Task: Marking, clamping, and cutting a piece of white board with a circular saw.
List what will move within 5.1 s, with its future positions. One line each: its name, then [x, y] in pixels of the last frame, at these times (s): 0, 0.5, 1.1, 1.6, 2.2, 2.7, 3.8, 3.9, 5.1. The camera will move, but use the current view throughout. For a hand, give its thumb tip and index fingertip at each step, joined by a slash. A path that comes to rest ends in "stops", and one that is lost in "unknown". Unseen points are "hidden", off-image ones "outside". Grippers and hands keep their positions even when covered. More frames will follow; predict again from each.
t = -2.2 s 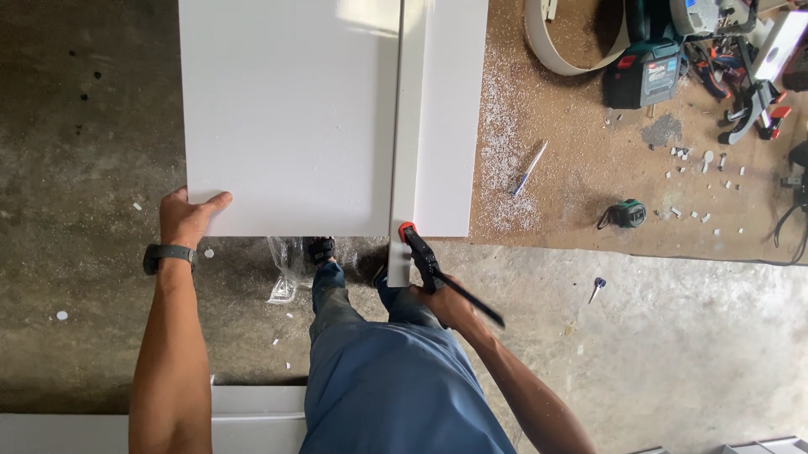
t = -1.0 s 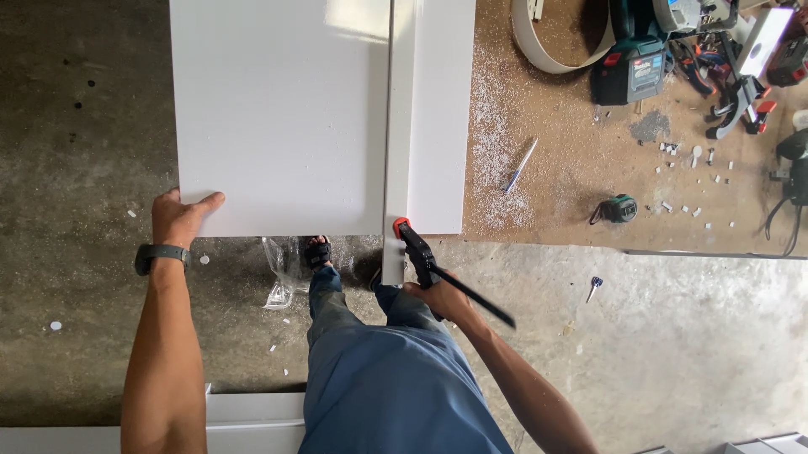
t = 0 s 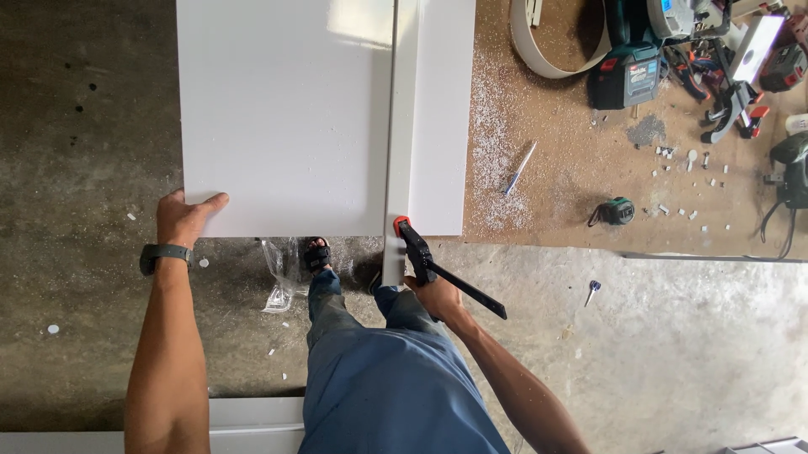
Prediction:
white board: [323, 110] [326, 108] [319, 111] [317, 115] [309, 116] [303, 105] [301, 108] [301, 107] [316, 127]
left hand: [224, 199]/[211, 195] [221, 195]/[211, 190] [215, 201]/[208, 197] [213, 200]/[204, 196] [207, 204]/[199, 200] [205, 201]/[198, 197] [205, 204]/[197, 200] [206, 206]/[199, 199] [227, 200]/[216, 195]
right hand: [404, 280]/[425, 290] [407, 280]/[422, 285] [327, 325]/[349, 334] [330, 280]/[349, 282] [317, 220]/[326, 240] [335, 202]/[339, 222] [345, 203]/[346, 218] [327, 204]/[328, 221] [456, 168]/[466, 131]

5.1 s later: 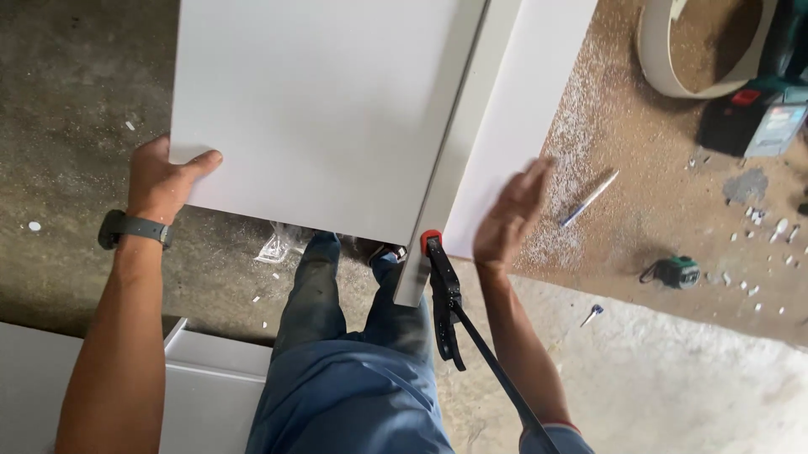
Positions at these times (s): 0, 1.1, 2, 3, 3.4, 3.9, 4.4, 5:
white board: [353, 88] [375, 98] [369, 96] [359, 91] [351, 95] [365, 97] [394, 65] [399, 74]
black bar clamp with red pads: [446, 293] [446, 293] [446, 293] [446, 293] [446, 293] [446, 293] [457, 281] [458, 277]
left hand: [217, 157]/[205, 144] [228, 153]/[215, 142] [225, 157]/[212, 147] [230, 157]/[213, 147] [225, 160]/[211, 148] [234, 156]/[219, 142] [246, 139]/[238, 130] [254, 141]/[242, 131]
right hand: [517, 218]/[547, 168] [521, 235]/[546, 177] [525, 230]/[551, 183] [346, 231]/[325, 189] [343, 252]/[314, 213] [479, 186]/[489, 144] [466, 364]/[458, 285] [436, 300]/[454, 309]

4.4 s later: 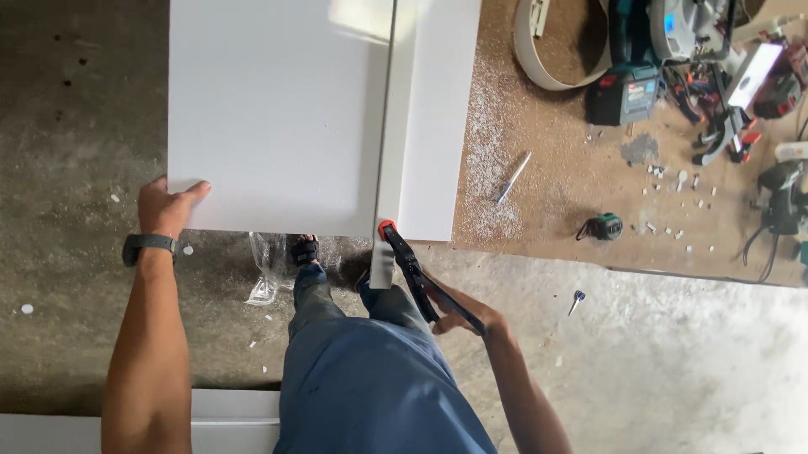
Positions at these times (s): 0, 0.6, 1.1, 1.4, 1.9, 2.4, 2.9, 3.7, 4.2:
white board: [318, 107] [323, 113] [327, 106] [332, 105] [330, 84] [334, 87] [333, 87] [332, 93] [303, 81]
left hand: [205, 188]/[197, 183] [211, 188]/[201, 183] [215, 186]/[203, 185] [216, 183]/[205, 179] [212, 177]/[203, 172] [208, 173]/[203, 171] [205, 174]/[201, 174] [205, 170]/[199, 170] [182, 168]/[179, 184]
right hand: [439, 340]/[418, 276] [403, 297]/[422, 302] [401, 307]/[418, 299] [397, 300]/[413, 286] [399, 291]/[416, 283] [402, 293]/[414, 289] [404, 293]/[415, 290] [405, 306]/[431, 266] [515, 268]/[533, 251]

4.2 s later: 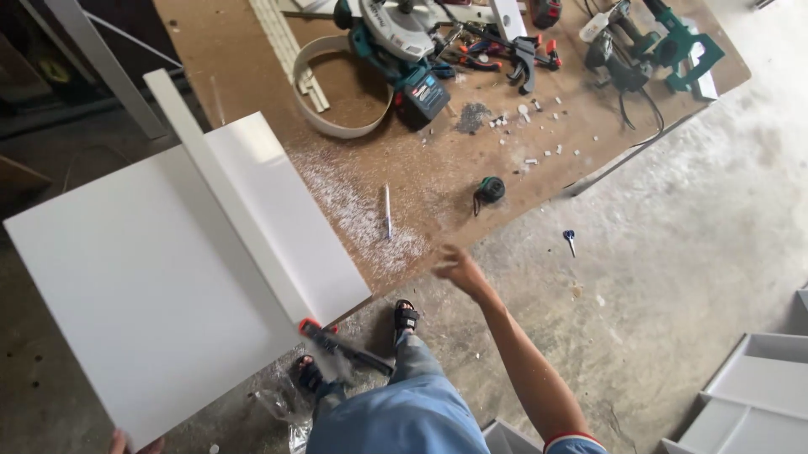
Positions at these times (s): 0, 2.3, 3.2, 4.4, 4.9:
white board: [189, 265] [237, 266] [204, 268] stops
aluminium straightedge bar: [236, 212] [236, 212] [236, 212] [250, 197] [284, 241]
black bar clamp with red pads: [528, 58] hidden [589, 270] [213, 163] [204, 42]
left hand: [142, 398]/[152, 410] [308, 343]/[311, 344] [224, 398]/[224, 395] [220, 184]/[235, 214] [209, 126]/[200, 148]

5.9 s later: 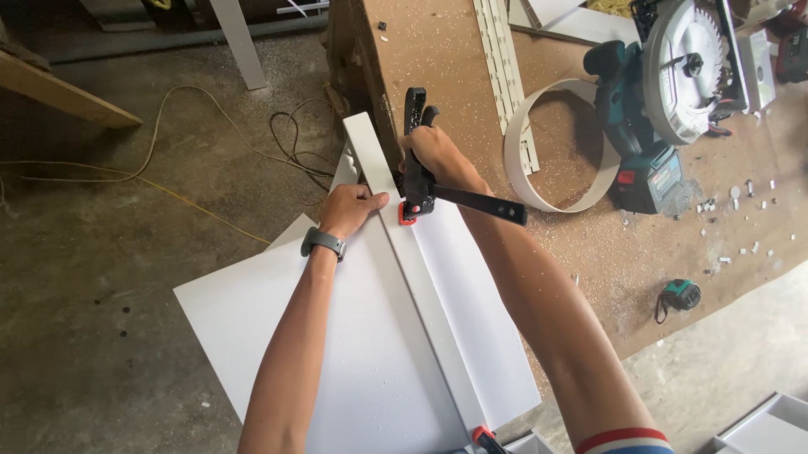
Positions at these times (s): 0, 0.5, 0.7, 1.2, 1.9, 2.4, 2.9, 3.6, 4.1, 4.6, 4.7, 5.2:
black bar clamp with red pads: [419, 183] [410, 181] [406, 181] [406, 183] [459, 160] [474, 177] [415, 187] [407, 182] [406, 183] [405, 179] stops
left hand: [387, 197]/[371, 211] [384, 199]/[371, 214] [385, 197]/[370, 215] [385, 198]/[378, 198] [385, 200]/[384, 186] [387, 197]/[391, 188] [389, 199]/[391, 169] [391, 202]/[388, 198] stops
right hand: [406, 139]/[408, 159] [406, 129]/[401, 148] [403, 133]/[399, 148] [386, 125]/[390, 149] [442, 98]/[437, 112] [456, 117]/[451, 128] [410, 154]/[405, 162] [405, 151]/[403, 152] [399, 148]/[403, 137] [392, 127]/[395, 137] [391, 128]/[395, 139] [380, 123]/[391, 129]

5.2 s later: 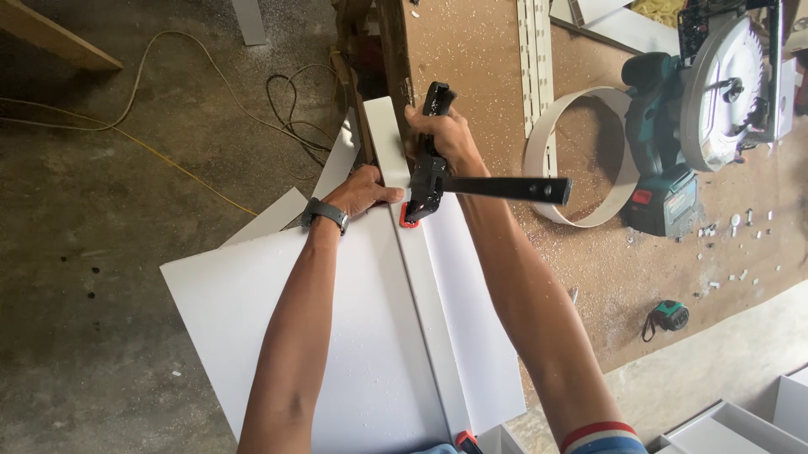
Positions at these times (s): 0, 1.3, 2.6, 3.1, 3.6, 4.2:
white board: [351, 338] [351, 338] [351, 338] [351, 338] [351, 338] [371, 344]
aluminium straightedge bar: [423, 284] [425, 284] [423, 274] [395, 274] [427, 311] [427, 311]
black bar clamp with red pads: [429, 178] [427, 179] [426, 171] [385, 190] stops
left hand: [403, 196]/[391, 191] [403, 197]/[393, 189] [399, 190]/[392, 184] [333, 179]/[322, 179] [235, 452]/[196, 444] [253, 427]/[251, 418]
right hand: [410, 111]/[420, 119] [414, 102]/[431, 91] [418, 76]/[426, 82] unknown

